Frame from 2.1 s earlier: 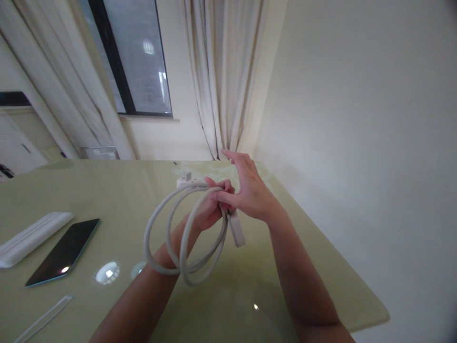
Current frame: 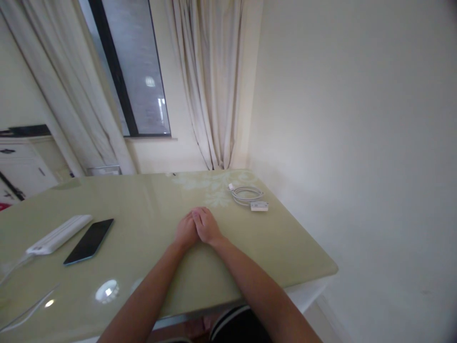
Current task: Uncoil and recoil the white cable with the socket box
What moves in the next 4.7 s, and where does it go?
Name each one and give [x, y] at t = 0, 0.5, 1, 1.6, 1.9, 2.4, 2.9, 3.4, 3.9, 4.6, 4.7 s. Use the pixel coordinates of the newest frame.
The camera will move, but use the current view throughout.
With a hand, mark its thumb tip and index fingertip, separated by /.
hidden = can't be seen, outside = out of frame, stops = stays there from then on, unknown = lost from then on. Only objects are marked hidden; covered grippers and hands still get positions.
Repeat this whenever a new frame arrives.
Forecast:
left hand: [199, 221]/[203, 217] [202, 218]/[199, 228] [201, 217]/[199, 226] [201, 217]/[198, 225] [201, 218]/[199, 226] [201, 218]/[199, 226] [201, 218]/[199, 226] [201, 218]/[200, 225] [201, 217]/[199, 225] [201, 218]/[198, 229] [201, 218]/[197, 229]
right hand: [194, 212]/[190, 211] [202, 214]/[201, 220] [202, 214]/[203, 223] [201, 214]/[202, 224] [201, 215]/[202, 224] [200, 214]/[202, 224] [200, 214]/[201, 224] [200, 214]/[201, 224] [200, 215]/[200, 225] [240, 205]/[242, 199] [239, 204]/[241, 201]

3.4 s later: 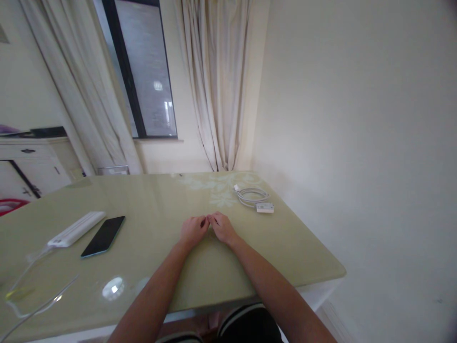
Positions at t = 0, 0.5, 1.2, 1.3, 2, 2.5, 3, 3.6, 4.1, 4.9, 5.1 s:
white extension cable with socket box: [253, 198] [253, 198] [253, 198] [254, 199] [222, 192] [220, 203] [227, 198] [221, 205] [225, 208] [218, 198] [219, 203]
left hand: [208, 219]/[206, 226] [208, 218]/[206, 226] [208, 219]/[204, 229] [208, 219]/[204, 230] [206, 216]/[204, 225] [205, 216]/[207, 223] [222, 221]/[218, 210] [184, 209]/[185, 207] [212, 220]/[214, 213] [206, 212]/[208, 210] [194, 210]/[191, 203]
right hand: [207, 215]/[207, 225] [207, 215]/[207, 225] [245, 207]/[248, 201] [244, 206]/[247, 203] [240, 191]/[235, 196] [233, 196]/[231, 202] [219, 205]/[219, 207] [239, 195]/[236, 198] [222, 205]/[227, 205] [239, 195]/[232, 201] [253, 192]/[244, 192]

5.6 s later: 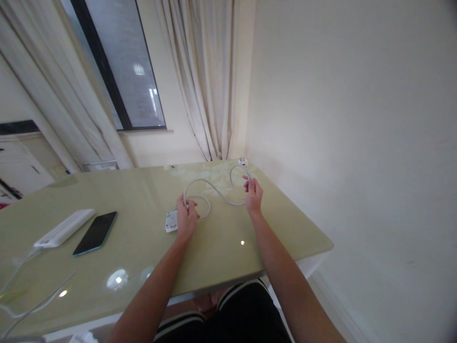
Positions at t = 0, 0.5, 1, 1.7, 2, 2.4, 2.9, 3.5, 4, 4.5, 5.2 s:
white extension cable with socket box: [217, 191] [217, 194] [221, 196] [228, 213] [230, 213] [231, 230] [204, 201] [207, 196] [210, 195] [216, 194] [215, 187]
left hand: [192, 200]/[187, 193] [192, 201]/[187, 194] [183, 200]/[190, 198] [164, 203]/[163, 202] [155, 184]/[150, 181] [109, 153]/[108, 146] [100, 161]/[100, 155] [96, 170]/[95, 163] [117, 175]/[123, 173] [145, 194]/[146, 195] [113, 182]/[110, 181]
right hand: [252, 179]/[243, 179] [258, 176]/[252, 187] [253, 178]/[255, 191] [359, 97]/[352, 92] [361, 83]/[359, 68] [334, 91]/[324, 65] [271, 217]/[248, 214] [272, 186]/[273, 193] [271, 156]/[262, 159] [277, 131]/[283, 134] [317, 58]/[304, 69]

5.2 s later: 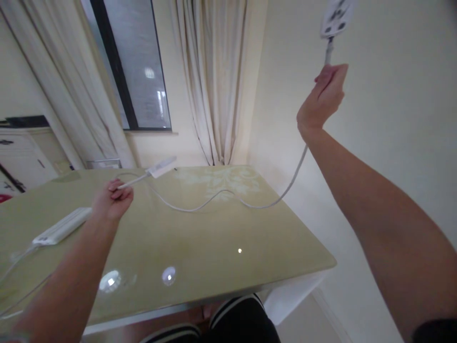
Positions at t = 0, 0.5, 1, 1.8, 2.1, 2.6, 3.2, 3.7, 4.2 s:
white extension cable with socket box: [218, 193] [216, 197] [208, 203] [211, 200] stops
left hand: [116, 182]/[115, 181] [157, 211]/[152, 199] unknown
right hand: [326, 74]/[313, 83] [235, 184]/[231, 190] [226, 194]/[224, 201] [218, 202]/[211, 200] [215, 200]/[210, 202] [215, 197]/[211, 210] [214, 200]/[216, 203] [210, 218]/[200, 214] [201, 233]/[198, 223]

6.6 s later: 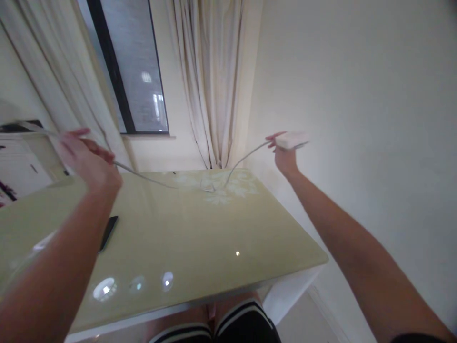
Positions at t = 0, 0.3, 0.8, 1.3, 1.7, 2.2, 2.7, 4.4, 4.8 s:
white extension cable with socket box: [207, 190] [212, 189] [209, 197] [212, 201] [207, 200] [208, 203] [203, 201] [215, 191] [215, 205]
right hand: [276, 137]/[274, 138] [234, 179]/[230, 183] [217, 200]/[213, 206] [228, 205]/[221, 214] [223, 206]/[223, 204] [227, 202]/[231, 199] [223, 214]/[216, 199] [361, 163]/[351, 163] [288, 130]/[283, 134]

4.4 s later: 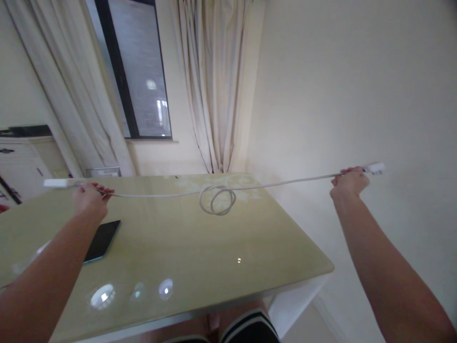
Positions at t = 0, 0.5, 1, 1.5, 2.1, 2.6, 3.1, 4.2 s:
white extension cable with socket box: [218, 196] [217, 210] [200, 188] [206, 204] [204, 202] [204, 203] [201, 210] [194, 207]
left hand: [82, 186]/[94, 186] [119, 170]/[122, 171] [186, 202]/[189, 203] [217, 220]/[209, 219] [209, 215]/[206, 215] [211, 218]/[211, 220] [219, 235]/[219, 236] [190, 206]/[187, 210]
right hand: [364, 168]/[354, 169] [290, 135]/[284, 139] [222, 195]/[223, 197] [211, 210]/[207, 212] [209, 216]/[205, 214] [215, 206]/[211, 212] [211, 213]/[214, 225] [206, 219]/[208, 221]

